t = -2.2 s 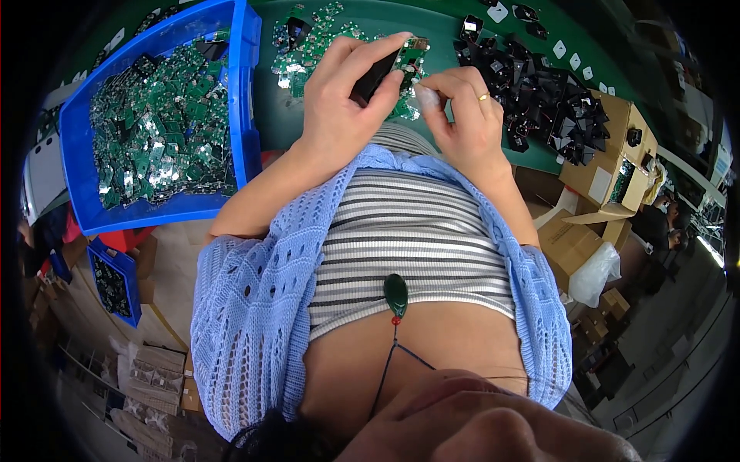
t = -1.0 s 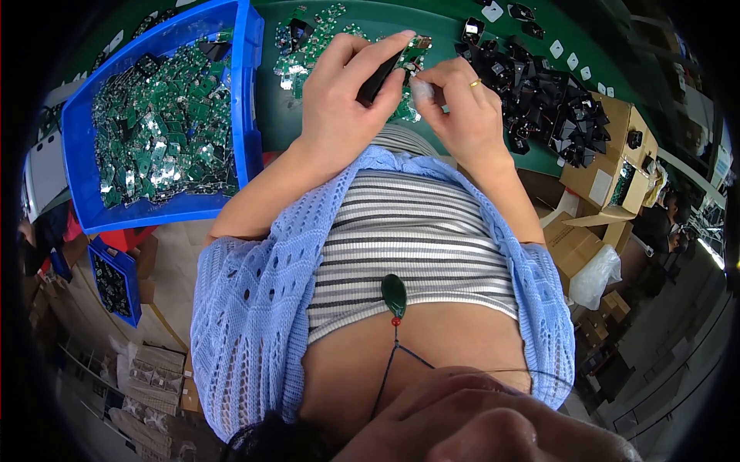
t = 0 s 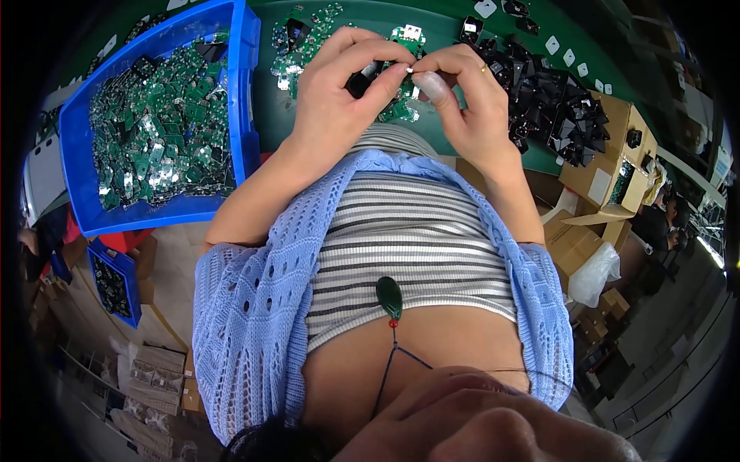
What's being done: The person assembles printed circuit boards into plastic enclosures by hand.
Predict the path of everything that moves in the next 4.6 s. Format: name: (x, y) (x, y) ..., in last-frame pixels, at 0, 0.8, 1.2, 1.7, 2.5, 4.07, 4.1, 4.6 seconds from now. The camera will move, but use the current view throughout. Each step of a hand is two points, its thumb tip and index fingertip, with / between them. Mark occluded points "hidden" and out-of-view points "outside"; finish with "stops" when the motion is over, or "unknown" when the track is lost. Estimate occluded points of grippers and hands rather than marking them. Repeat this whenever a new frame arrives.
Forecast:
black plastic enclosure: (368, 76) (371, 68) (368, 71) (361, 68) (369, 58) (386, 59) stops
green circuit board: (406, 49) (398, 48) (391, 45) (383, 40) (388, 49) (400, 55) (400, 55) (400, 49)
left hand: (404, 72)/(409, 56) (396, 67)/(400, 52) (394, 70)/(396, 58) (389, 64)/(389, 52) (388, 72)/(385, 18) (397, 73)/(407, 22) (397, 73)/(409, 23) (395, 66)/(405, 21)
right hand: (417, 76)/(424, 68) (413, 73)/(420, 61) (410, 73)/(423, 60) (395, 78)/(408, 64) (407, 77)/(411, 61) (413, 78)/(409, 63) (413, 77)/(408, 63) (401, 68)/(417, 37)

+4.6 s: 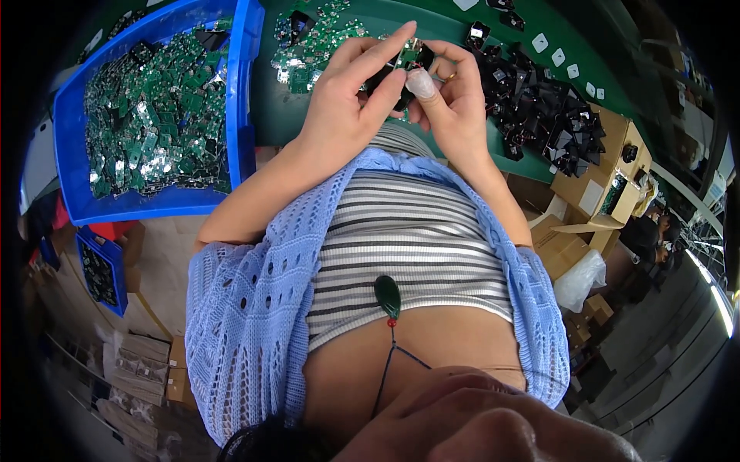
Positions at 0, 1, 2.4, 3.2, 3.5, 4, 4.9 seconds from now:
black plastic enclosure: (393, 67) (398, 69) (389, 68) (382, 52) (339, 14) hidden hidden
green circuit board: (408, 57) (399, 72) (397, 79) (386, 50) (340, 14) hidden hidden
left hand: (401, 74)/(417, 29) (389, 69)/(397, 36) (388, 63)/(381, 59) (388, 58)/(373, 45) (334, 5)/(338, 6) outside (353, 61)/(358, 56)
right hand: (407, 76)/(425, 45) (411, 81)/(413, 70) (407, 85)/(407, 79) (404, 67)/(393, 45) outside outside (397, 81)/(414, 69)

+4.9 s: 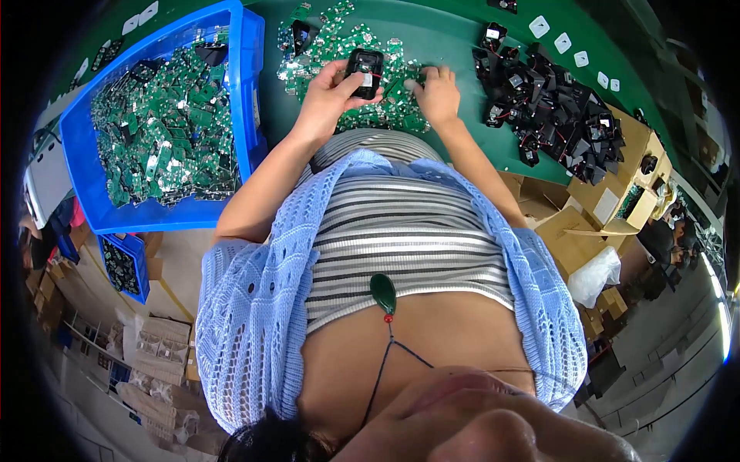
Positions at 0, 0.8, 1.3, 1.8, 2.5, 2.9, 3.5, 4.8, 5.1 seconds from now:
black plastic enclosure: (364, 73) (365, 81) (387, 92) (383, 97) (391, 100) (389, 99) (386, 110) (383, 98) (379, 101)
green circuit board: hidden (425, 89) (399, 105) (396, 93) (402, 96) (406, 93) (413, 108) (402, 93) (403, 89)
left hand: (361, 72)/(366, 64) (363, 81)/(371, 75) (381, 91)/(391, 82) (390, 93)/(400, 84) (400, 105)/(411, 93) (402, 109)/(402, 97) (402, 120)/(407, 81) (392, 112)/(394, 67) (392, 110)/(398, 71)
right hand: (410, 82)/(427, 69) (436, 81)/(446, 62) (419, 104)/(431, 79) (410, 107)/(406, 92) (423, 109)/(430, 101) (413, 120)/(418, 110) (422, 124)/(432, 119) (415, 118)/(426, 112) (414, 111)/(423, 108)

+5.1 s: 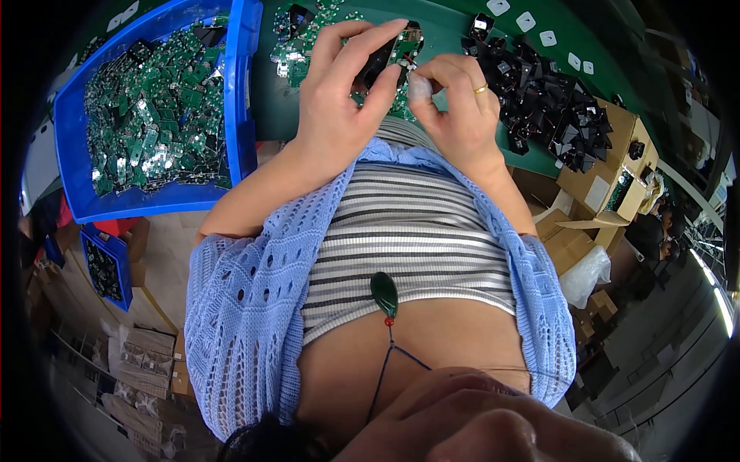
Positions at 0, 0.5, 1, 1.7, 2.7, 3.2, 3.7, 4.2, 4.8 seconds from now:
black plastic enclosure: (383, 58) (384, 57) (387, 56) (390, 53) (394, 68) (396, 62) (390, 44) outside hidden
green circuit board: (406, 50) (409, 48) (408, 49) (407, 47) (418, 62) (402, 61) (394, 42) outside hidden
left hand: (395, 70)/(404, 27) (397, 68)/(409, 27) (397, 67)/(411, 27) (397, 61)/(405, 24) (396, 63)/(393, 44) (400, 67)/(386, 38) (397, 47)/(380, 26) outside outside
right hand: (415, 76)/(426, 67) (412, 75)/(428, 66) (415, 65)/(425, 61) (404, 50)/(423, 30) (428, 72)/(430, 64) (414, 66)/(417, 60) (408, 52)/(401, 36) outside outside

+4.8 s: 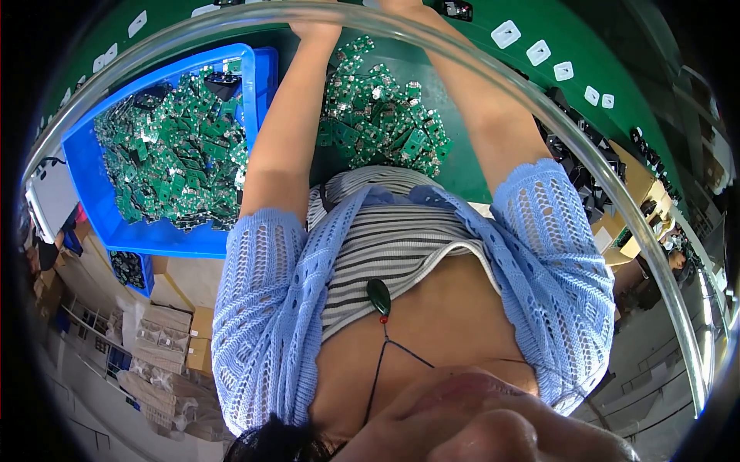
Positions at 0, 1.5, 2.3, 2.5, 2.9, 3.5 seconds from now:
black plastic enclosure: hidden (451, 114) (378, 164) (399, 158) (421, 172) (401, 166)
green circuit board: hidden hidden (447, 125) (453, 130) (472, 88) (472, 88)
left hand: outside (443, 120)/(455, 104) (381, 173)/(380, 154) (403, 153)/(404, 144) (423, 167)/(428, 155) (405, 160)/(411, 150)
right hand: outside (469, 129)/(469, 121) (448, 138)/(457, 122) (460, 132)/(464, 119) (489, 125)/(495, 113) (452, 117)/(458, 106)

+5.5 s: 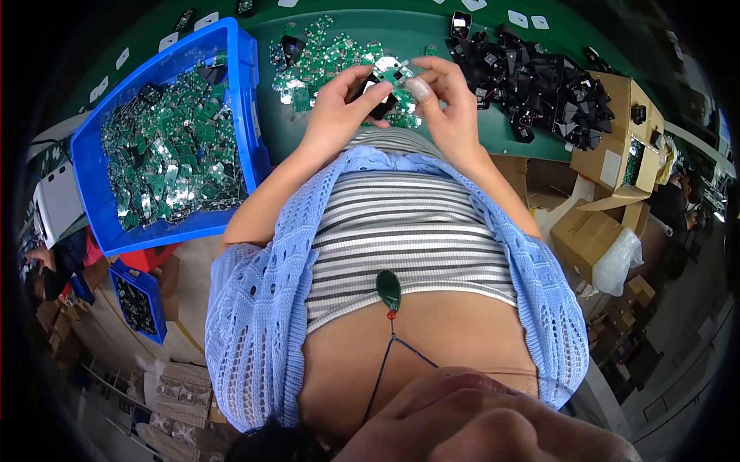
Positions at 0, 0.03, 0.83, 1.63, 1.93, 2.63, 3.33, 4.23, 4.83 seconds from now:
black plastic enclosure: (376, 95) (374, 95) (363, 82) (347, 90) (345, 93) (331, 94) (331, 89) (358, 98) (375, 82)
green circuit board: (393, 74) (393, 76) (381, 69) (375, 75) (367, 86) (354, 77) (353, 70) (345, 101) (384, 79)
left hand: (384, 82)/(384, 71) (386, 82)/(384, 70) (386, 85)/(382, 73) (368, 83)/(369, 72) (370, 89)/(372, 80) (346, 81)/(344, 56) (346, 80)/(343, 55) (354, 90)/(368, 84) (373, 84)/(379, 66)
right hand: (410, 81)/(419, 62) (409, 81)/(416, 62) (405, 91)/(403, 79) (380, 93)/(384, 84) (384, 85)/(387, 78) (370, 97)/(371, 90) (367, 94)/(374, 70) (365, 104)/(361, 88) (396, 91)/(397, 80)

